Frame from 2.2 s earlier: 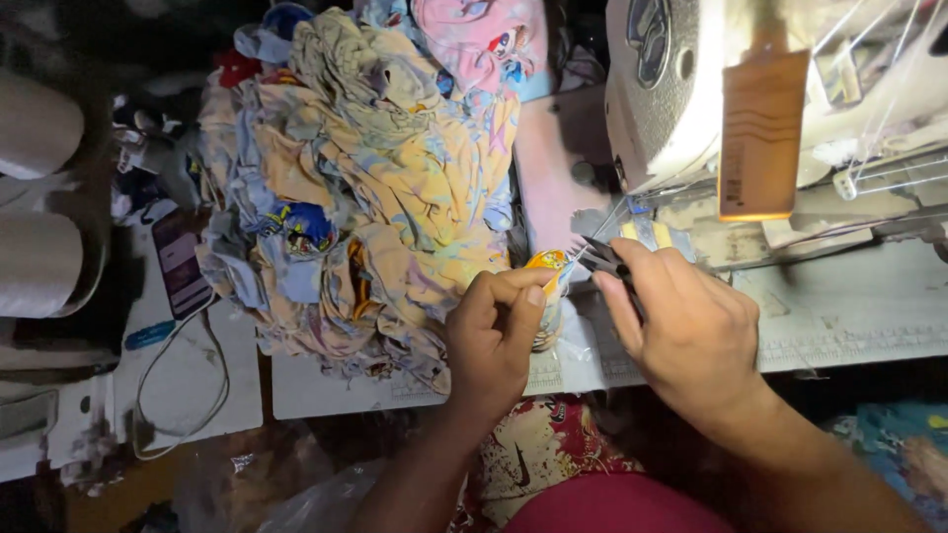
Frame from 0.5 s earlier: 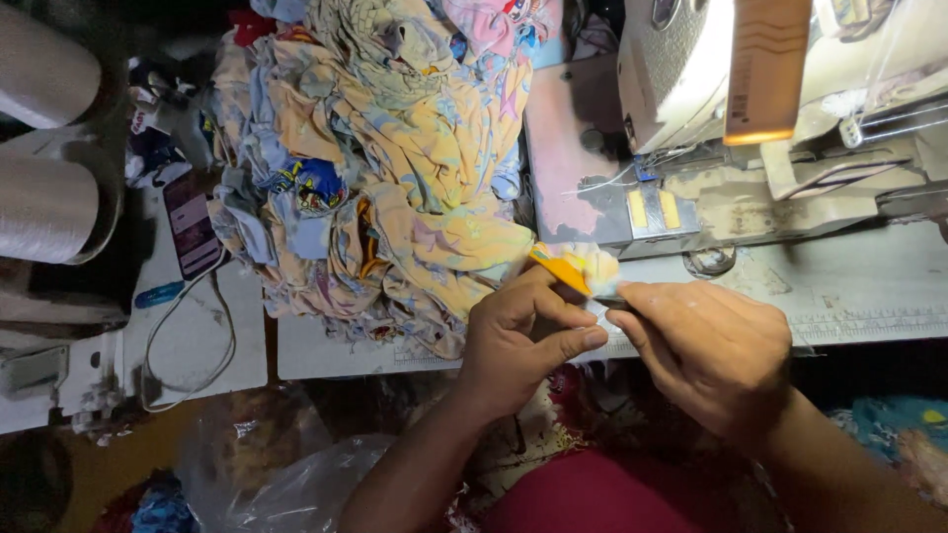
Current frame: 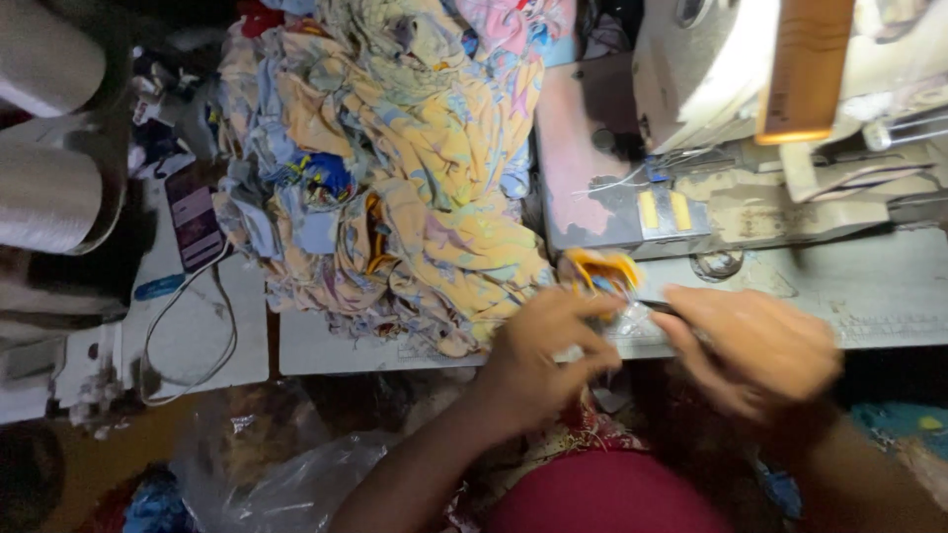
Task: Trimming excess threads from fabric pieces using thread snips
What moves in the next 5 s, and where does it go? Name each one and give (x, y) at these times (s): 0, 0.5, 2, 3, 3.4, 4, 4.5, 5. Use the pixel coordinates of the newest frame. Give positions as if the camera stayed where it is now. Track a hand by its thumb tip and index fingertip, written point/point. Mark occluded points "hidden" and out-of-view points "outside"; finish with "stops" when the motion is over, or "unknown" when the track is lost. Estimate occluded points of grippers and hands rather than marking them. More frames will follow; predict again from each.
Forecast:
red and black thread snips: (659, 308) hidden (880, 269) (845, 281) (597, 333) (603, 326) (813, 293) (771, 315)
orange dinosaur-print garment: (496, 269) (503, 290) (525, 322) (505, 301) (502, 294) (502, 296) (512, 305) (511, 307)
left hand: (618, 369)/(602, 365) (426, 277)/(420, 278) (490, 274)/(497, 279) (559, 306)/(559, 305) (561, 340)/(551, 340) (559, 333)/(551, 335) (603, 348)/(603, 339) (671, 353)/(659, 353)

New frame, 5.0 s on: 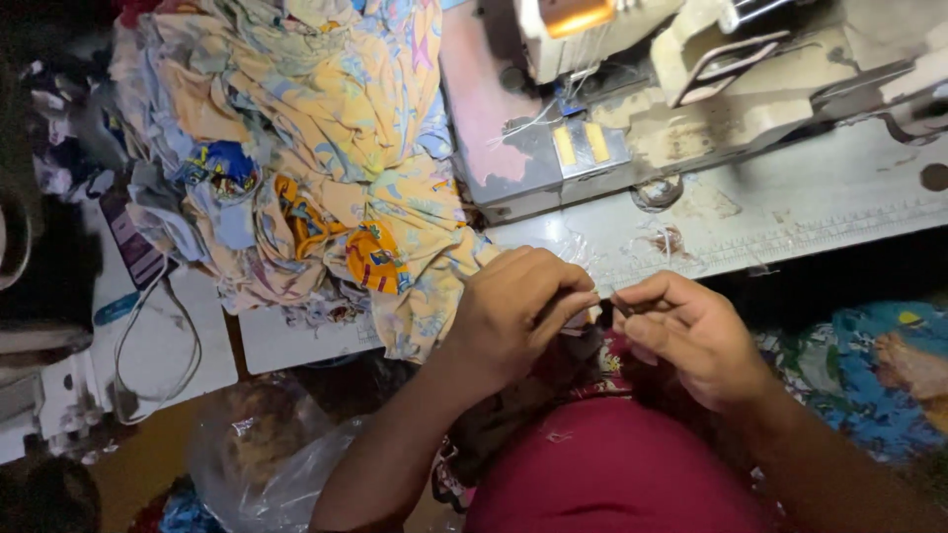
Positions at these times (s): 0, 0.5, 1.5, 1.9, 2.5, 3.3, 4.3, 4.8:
red and black thread snips: (705, 242) (656, 273) (775, 181) stops
orange dinosaur-print garment: (432, 274) (432, 269) (447, 283) (490, 321) (485, 295) (486, 315) (523, 229) (518, 221)
left hand: (598, 295)/(588, 297) (591, 294)/(592, 295) (588, 339)/(547, 319) (502, 297)/(500, 298) (522, 315)/(514, 291) (480, 369)/(505, 342) (525, 93)/(514, 69) (534, 74)/(539, 11)
right hand: (629, 327)/(620, 306) (658, 300)/(652, 286) (576, 306)/(590, 327) (588, 304)/(578, 314) (599, 310)/(574, 295) (584, 351)/(573, 307) (599, 208)/(580, 239) (589, 227)/(577, 251)

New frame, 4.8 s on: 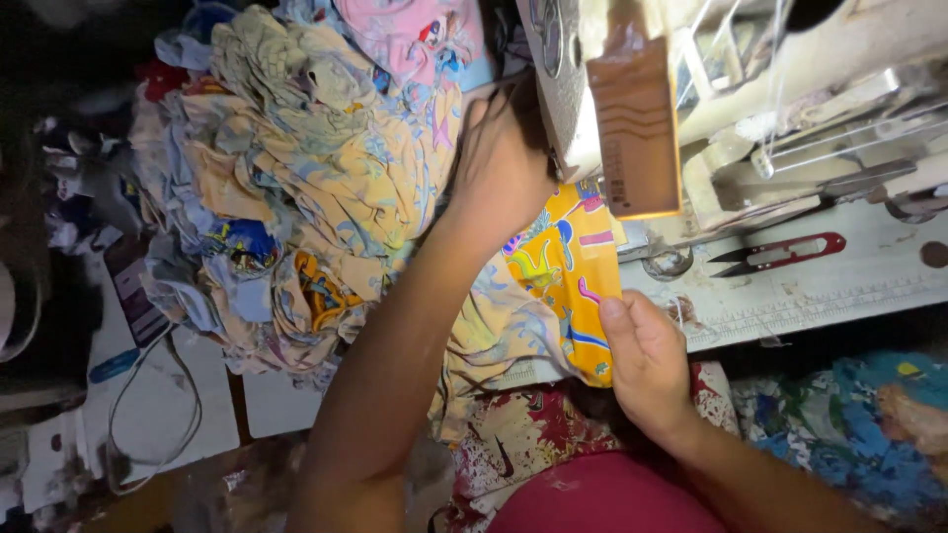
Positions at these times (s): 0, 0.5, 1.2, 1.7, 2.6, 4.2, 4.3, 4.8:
orange dinosaur-print garment: (536, 296) (533, 292) (514, 309) (549, 366) (580, 319) (495, 350) (488, 348) (493, 338)
left hand: (551, 155)/(556, 100) (525, 156)/(521, 69) (471, 381)/(476, 374) outside (482, 505)/(496, 492) (334, 489)/(338, 437) (343, 498)/(345, 460) (316, 505)/(334, 435)
right hand: (607, 304)/(594, 325) (610, 301)/(597, 330) (593, 321)/(561, 308) (533, 395)/(490, 373) outside (594, 300)/(556, 289) (593, 290)/(557, 278) (599, 311)/(566, 295)

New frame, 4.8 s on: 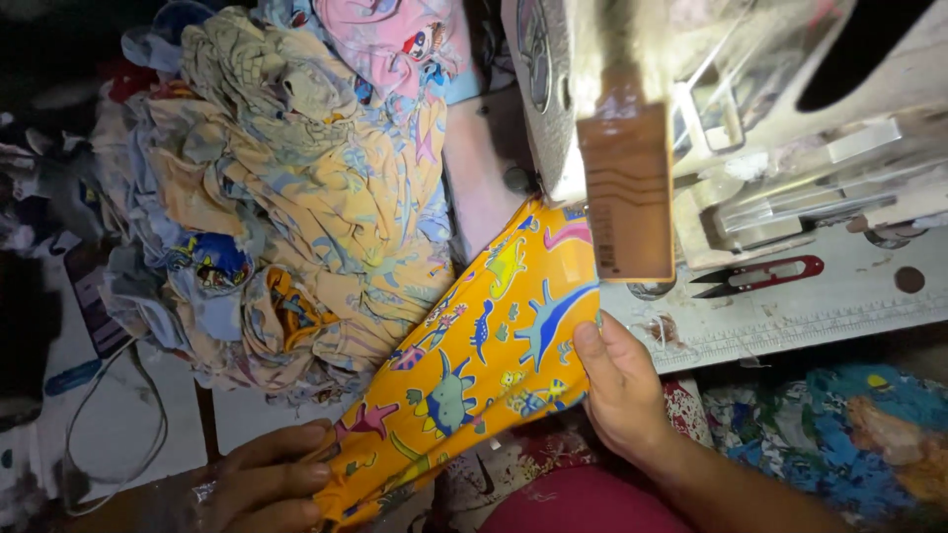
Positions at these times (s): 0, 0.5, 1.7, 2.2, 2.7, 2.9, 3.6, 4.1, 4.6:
orange dinosaur-print garment: (474, 355) (489, 357) (487, 348) (482, 352) (467, 362) (465, 355) (482, 378) (468, 372) (459, 360)
left hand: (287, 529)/(308, 454) outside/(353, 505) (399, 504)/(390, 494) (403, 473)/(395, 421) (298, 459)/(284, 442) (304, 418)/(296, 400) (309, 461)/(319, 424) (345, 497)/(315, 454) (306, 435)/(273, 411)
right hand: (581, 330)/(549, 312) (578, 326)/(548, 310) (579, 307)/(550, 299) (577, 293)/(545, 287) (576, 338)/(542, 318) (579, 324)/(547, 308) (615, 325)/(608, 306) (584, 347)/(554, 346) (586, 360)/(556, 345)

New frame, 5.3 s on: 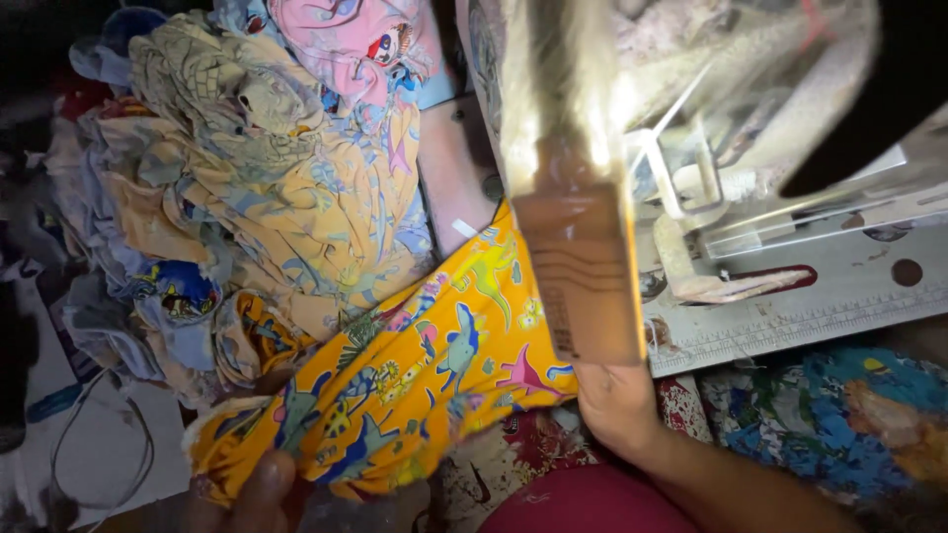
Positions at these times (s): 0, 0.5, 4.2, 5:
red and black thread snips: (761, 281) (761, 281) (761, 281) (737, 275)
orange dinosaur-print garment: (422, 370) (407, 358) (484, 281) (432, 312)
left hand: (329, 501)/(287, 462) (331, 456)/(280, 428) (491, 187)/(471, 164) (448, 302)/(435, 268)
right hand: (566, 340)/(559, 326) (559, 322)/(541, 328) (862, 314)/(843, 305) (769, 279)/(748, 252)

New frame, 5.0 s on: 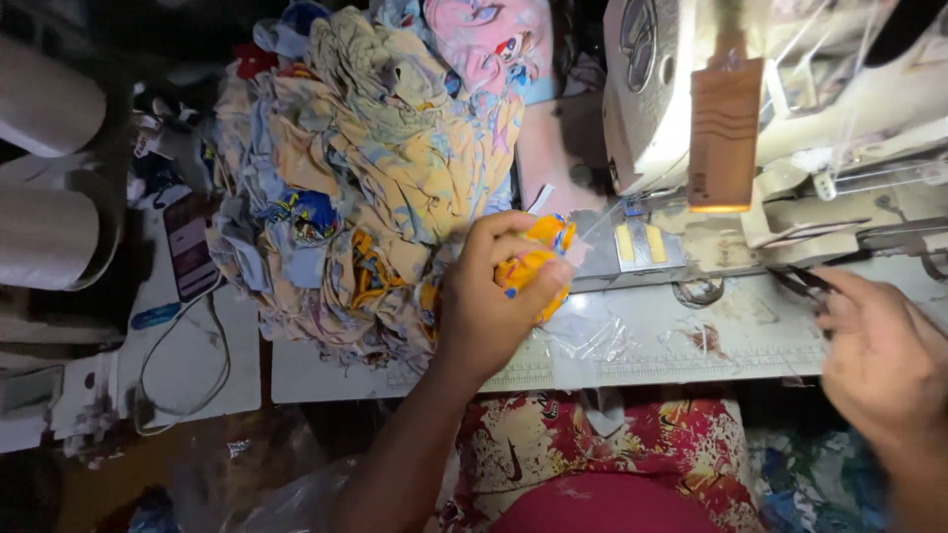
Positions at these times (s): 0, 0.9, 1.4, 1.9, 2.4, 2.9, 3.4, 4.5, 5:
red and black thread snips: (804, 286) (655, 298) (698, 343) (689, 302) (630, 342) (654, 372) (632, 396) (645, 353) (580, 446)
orange dinosaur-print garment: (526, 266) (534, 255) (528, 288) (525, 291) (504, 287) (511, 286) (523, 294) (516, 302) (520, 314)
left hand: (543, 258)/(533, 231) (572, 299)/(567, 298) (567, 364)/(586, 371) (591, 356)/(619, 315) (574, 342)/(614, 292) (558, 354)/(587, 303) (564, 369)/(557, 380) (572, 384)/(609, 346) (475, 424)/(459, 416)
right hand: (835, 297)/(817, 269) (617, 327)/(620, 255) (643, 346)/(645, 354) (645, 319)/(669, 263) (605, 362)/(606, 331) (607, 362)/(604, 352) (598, 391)/(594, 368) (623, 378)/(617, 346) (570, 431)/(574, 410)

